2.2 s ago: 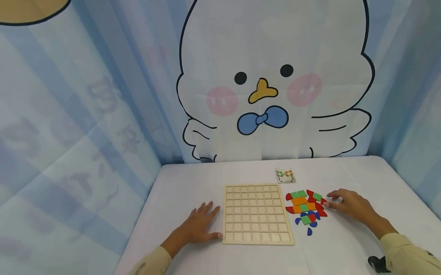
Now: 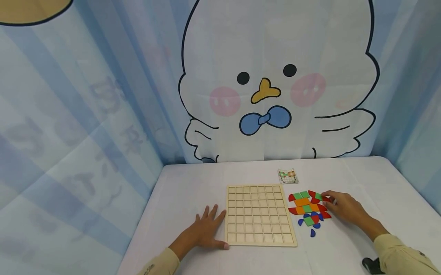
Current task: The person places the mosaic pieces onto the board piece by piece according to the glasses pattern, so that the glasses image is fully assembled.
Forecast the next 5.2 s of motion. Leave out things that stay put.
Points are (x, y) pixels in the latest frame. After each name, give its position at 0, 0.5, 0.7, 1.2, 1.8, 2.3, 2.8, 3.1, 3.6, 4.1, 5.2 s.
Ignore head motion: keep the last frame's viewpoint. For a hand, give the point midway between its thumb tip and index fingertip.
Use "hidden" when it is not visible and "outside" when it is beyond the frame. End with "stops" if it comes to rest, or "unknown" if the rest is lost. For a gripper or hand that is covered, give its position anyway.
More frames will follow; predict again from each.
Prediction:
red quarter-circle mosaic piece: (326, 199) (330, 200) (329, 200) (328, 199) (312, 192) (297, 189) (284, 191) (280, 193) stops
right hand: (322, 201) (327, 201) (328, 201) (328, 200) (310, 193) (296, 189) (284, 190) (280, 192) (277, 195) (278, 196) (283, 193)

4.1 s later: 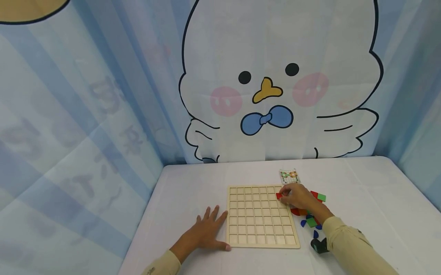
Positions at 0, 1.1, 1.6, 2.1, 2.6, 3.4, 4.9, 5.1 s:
orange square mosaic piece: (302, 212) (302, 212) (302, 212) (302, 212) (303, 212) (303, 212) (290, 203) (287, 203)
right hand: (280, 196) (285, 194) (299, 208) (301, 212) (302, 213) (301, 212) (289, 203) (286, 203)

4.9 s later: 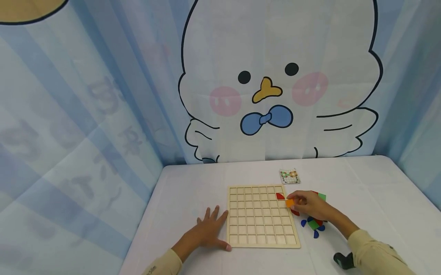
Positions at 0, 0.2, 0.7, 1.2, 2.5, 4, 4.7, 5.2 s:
orange square mosaic piece: (290, 203) (287, 203) (281, 201) (278, 198) (272, 196) stops
right hand: (289, 202) (286, 202) (281, 201) (278, 197) (272, 194) (280, 196) (292, 210) (293, 214)

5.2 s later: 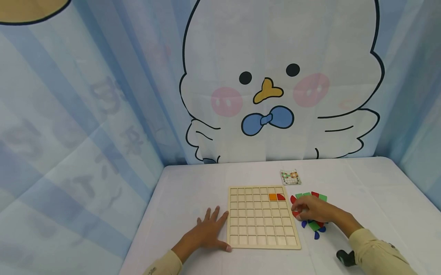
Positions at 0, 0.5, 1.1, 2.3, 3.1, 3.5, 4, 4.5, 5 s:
red quarter-circle mosaic piece: (296, 213) (296, 213) (297, 208) (283, 203) (274, 201) (272, 197) (269, 197) (265, 196) (265, 197)
right hand: (293, 214) (294, 215) (293, 211) (280, 204) (274, 200) (272, 197) (269, 196) stops

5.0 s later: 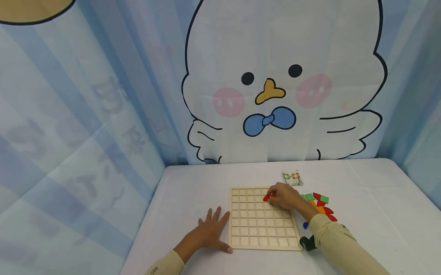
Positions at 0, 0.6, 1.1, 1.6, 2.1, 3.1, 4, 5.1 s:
orange square mosaic piece: (313, 203) (313, 203) (313, 203) (313, 203) (313, 203) (311, 203) (309, 202) (298, 197)
right hand: (268, 198) (268, 198) (281, 189) (308, 191) (314, 198) (310, 204) (307, 202) (297, 198)

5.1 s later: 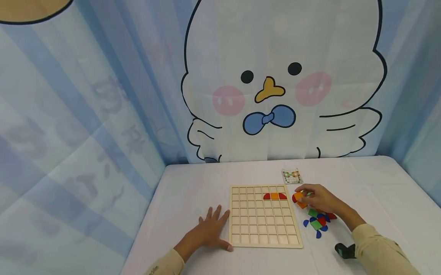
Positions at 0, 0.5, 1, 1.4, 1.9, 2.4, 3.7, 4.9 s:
orange square mosaic piece: (298, 196) (294, 194) (286, 196) (281, 199) (277, 203) (275, 203) (267, 204) (268, 204)
right hand: (297, 196) (292, 194) (285, 195) (282, 198) (278, 202) (277, 202) (268, 203) (281, 192)

